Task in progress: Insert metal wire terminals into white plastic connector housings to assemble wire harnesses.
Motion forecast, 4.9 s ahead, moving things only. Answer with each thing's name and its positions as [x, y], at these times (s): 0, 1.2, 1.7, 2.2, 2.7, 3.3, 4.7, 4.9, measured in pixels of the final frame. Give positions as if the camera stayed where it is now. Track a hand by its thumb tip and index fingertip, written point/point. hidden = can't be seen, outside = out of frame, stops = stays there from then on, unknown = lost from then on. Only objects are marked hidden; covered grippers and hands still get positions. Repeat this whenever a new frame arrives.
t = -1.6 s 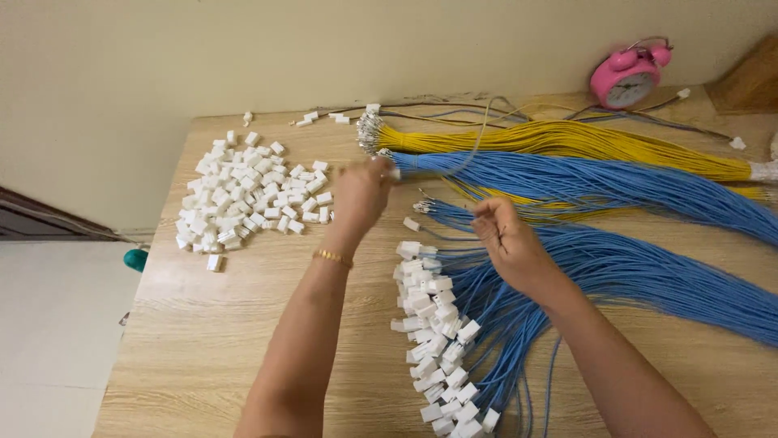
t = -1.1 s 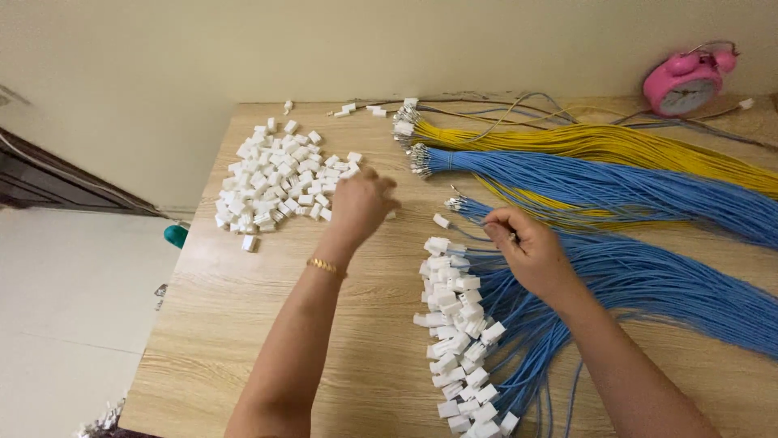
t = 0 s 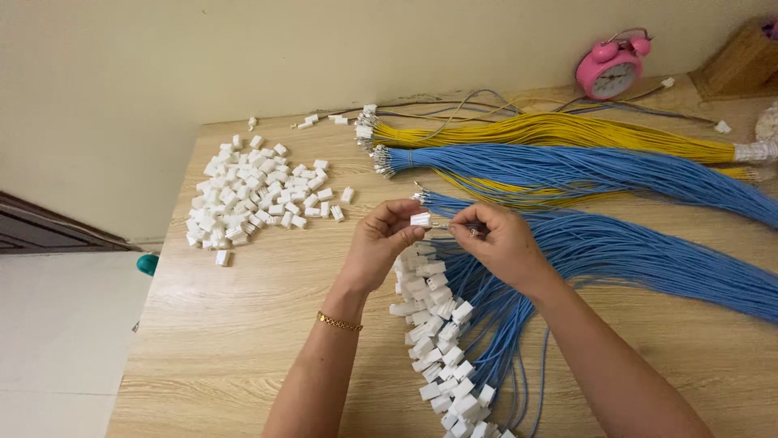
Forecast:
white connector housing: [348, 195] [348, 195] [365, 198] [382, 201] [420, 218] [421, 218] [416, 250] hidden
left hand: [419, 228]/[420, 210] [430, 230]/[433, 217] [366, 203]/[354, 183] [392, 205]/[392, 187] [420, 227]/[422, 211] [422, 225]/[425, 210] [415, 262]/[414, 243] [349, 220]/[343, 212]
right hand: [454, 231]/[455, 228] [445, 234]/[450, 229] [447, 230]/[441, 227] [447, 229]/[446, 226] [453, 227]/[455, 223] [454, 227]/[457, 227] [439, 214]/[445, 213] [438, 221]/[450, 216]

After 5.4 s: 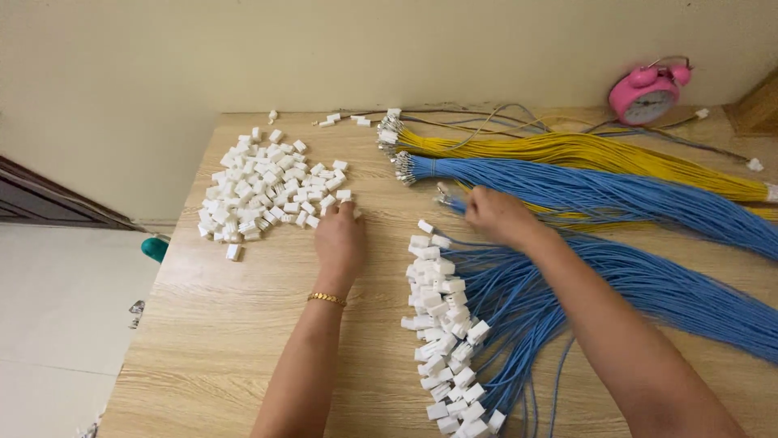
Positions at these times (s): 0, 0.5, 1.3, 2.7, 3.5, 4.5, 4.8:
white connector housing: [356, 213] [415, 211] [460, 218] [467, 230] [475, 237] hidden hidden
white connector housing: [344, 195] [344, 195] [344, 195] [344, 195] [344, 195] [344, 195] [380, 205]
small bunch of blue wires: [464, 202] [483, 191] [504, 223] [505, 228] [503, 241] [506, 228] [502, 232]
left hand: [361, 216]/[351, 204] [419, 213]/[415, 203] [448, 211]/[458, 199] [459, 229]/[467, 212] [466, 234]/[474, 230] [347, 211]/[340, 209] [384, 205]/[376, 198]
right hand: [468, 211]/[474, 205] [476, 203]/[477, 197] [497, 230]/[498, 239] [494, 237]/[500, 243] [490, 249]/[497, 250] [497, 235]/[498, 231] [490, 237]/[486, 236]

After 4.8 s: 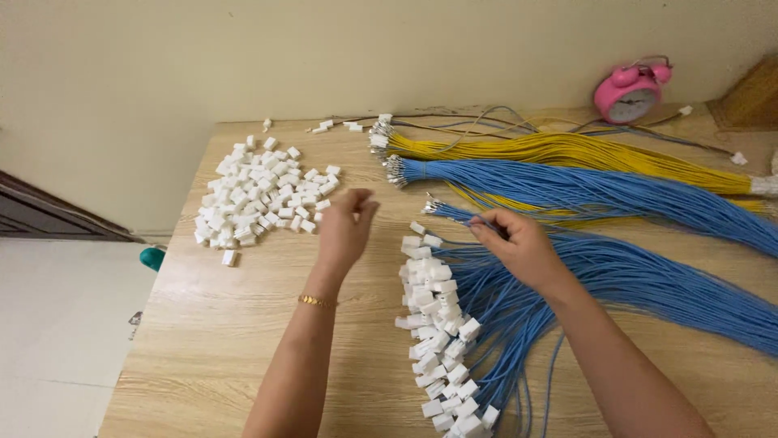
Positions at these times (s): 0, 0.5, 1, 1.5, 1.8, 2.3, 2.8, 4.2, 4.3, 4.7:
white connector housing: [373, 206] [442, 222] [445, 224] [457, 231] [456, 231] hidden hidden hidden hidden hidden
white connector housing: hidden [355, 194] [355, 194] [355, 194] [355, 194] [382, 202] [411, 211] [453, 228] [453, 228] [453, 235]
small bunch of blue wires: [486, 224] [488, 225] [489, 230] [480, 241] [479, 241] [472, 246] [473, 235] [480, 236] [481, 236] [476, 241]
left hand: [372, 202]/[364, 196] [436, 220]/[442, 212] [434, 221]/[446, 215] [446, 227]/[456, 224] [451, 227]/[459, 223] [356, 197]/[356, 181] [412, 218]/[405, 208] [447, 235]/[453, 218] [447, 234]/[453, 219] [445, 240]/[453, 224]
right hand: [474, 229]/[471, 229] [477, 232]/[478, 230] [475, 236]/[480, 232] [472, 247]/[474, 237] [467, 246]/[472, 237] [470, 250]/[462, 246] [470, 239]/[465, 233] [470, 237]/[475, 241] [469, 237]/[475, 241] [463, 243]/[466, 245]

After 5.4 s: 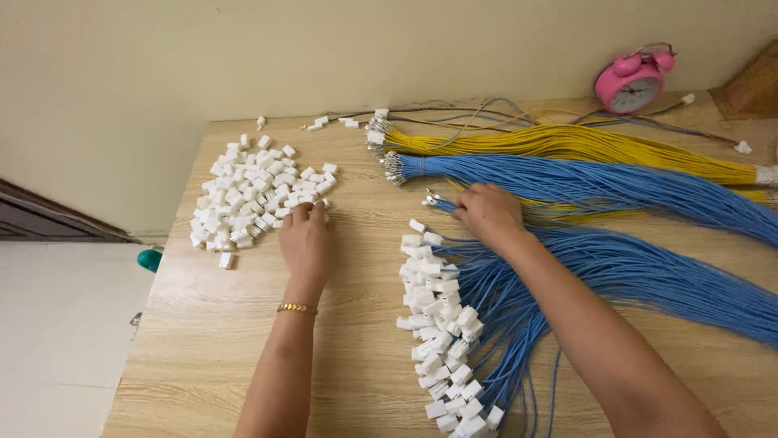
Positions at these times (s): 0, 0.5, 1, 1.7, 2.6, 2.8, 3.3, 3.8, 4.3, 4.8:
white connector housing: hidden hidden hidden [459, 226] [461, 222] [462, 222] [449, 221] [468, 228] [476, 237] [485, 235]
small bunch of blue wires: [452, 207] [482, 180] [491, 208] [509, 214] [506, 224] [504, 226] [509, 228] [515, 234] [510, 247] [510, 245]
left hand: [331, 222]/[326, 206] [358, 208]/[353, 202] [465, 214]/[465, 204] [452, 214]/[461, 216] [451, 220]/[458, 209] [451, 220]/[459, 209] [439, 218]/[449, 211] [453, 225]/[465, 218] [463, 230]/[470, 227] [471, 230]/[478, 230]
right hand: [453, 216]/[459, 210] [481, 188]/[483, 179] [480, 220]/[484, 218] [497, 223]/[500, 219] [491, 231]/[496, 235] [491, 230]/[497, 236] [498, 234]/[498, 232] [503, 244]/[504, 234] [493, 253]/[495, 242] [498, 250]/[499, 247]

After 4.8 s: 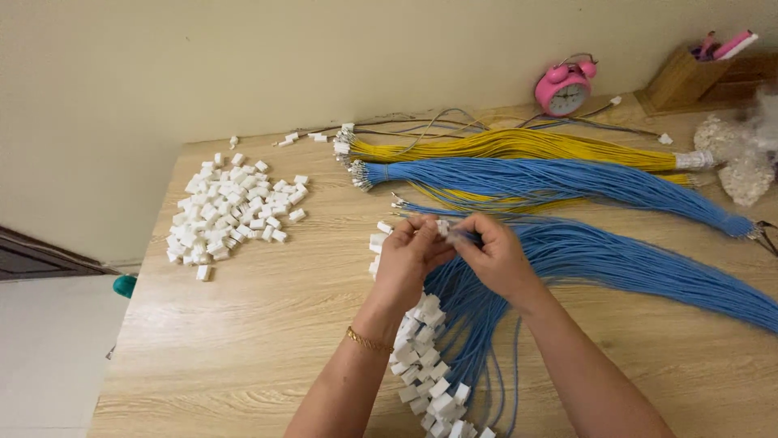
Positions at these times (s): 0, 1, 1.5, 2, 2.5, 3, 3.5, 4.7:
white connector housing: [297, 214] [352, 211] [383, 209] [432, 221] [425, 213] [419, 204] [425, 208] hidden
small bunch of blue wires: [463, 234] [469, 206] [461, 213] [462, 221] [474, 209] [469, 222] [468, 227] [481, 225]
left hand: [428, 222]/[435, 223] [300, 227]/[301, 220] [388, 213]/[390, 197] [429, 212]/[436, 211] [433, 215]/[436, 211] [411, 206]/[412, 190] [417, 206]/[423, 196] [299, 230]/[285, 216]
right hand: [453, 238]/[455, 236] [464, 220]/[466, 211] [450, 220]/[453, 222] [451, 226]/[452, 226] [467, 210]/[465, 208] [455, 224]/[456, 222] [452, 226]/[453, 226] [471, 222]/[464, 227]

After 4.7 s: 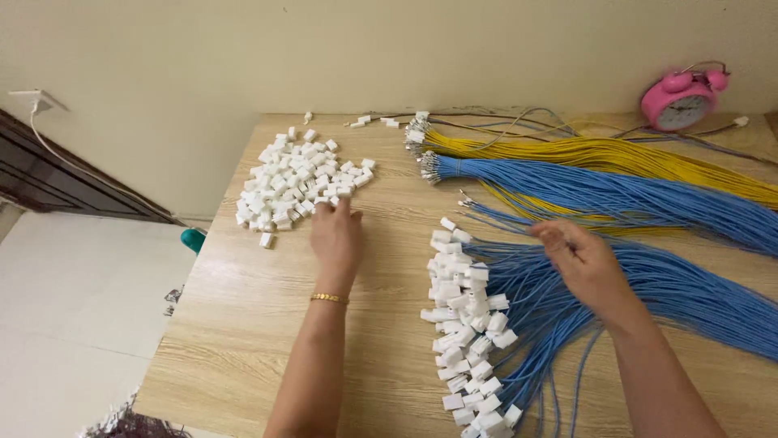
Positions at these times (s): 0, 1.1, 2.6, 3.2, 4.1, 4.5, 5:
white connector housing: hidden [496, 211] [514, 224] hidden hidden hidden hidden
white connector housing: hidden hidden hidden hidden [449, 203] [492, 220] [495, 223]
small bunch of blue wires: [553, 238] [549, 229] [540, 246] [524, 257] [531, 228] [540, 231] [538, 235]
left hand: [360, 214]/[348, 198] [478, 206]/[489, 205] [497, 215]/[504, 213] [426, 177]/[418, 165] [447, 200]/[448, 188] [479, 218]/[484, 209] [486, 227]/[492, 215]
right hand: [543, 234]/[532, 237] [539, 228]/[536, 230] [524, 236]/[534, 236] [521, 260]/[514, 259] [524, 233]/[521, 233] [533, 234]/[533, 238] [530, 237]/[535, 246]

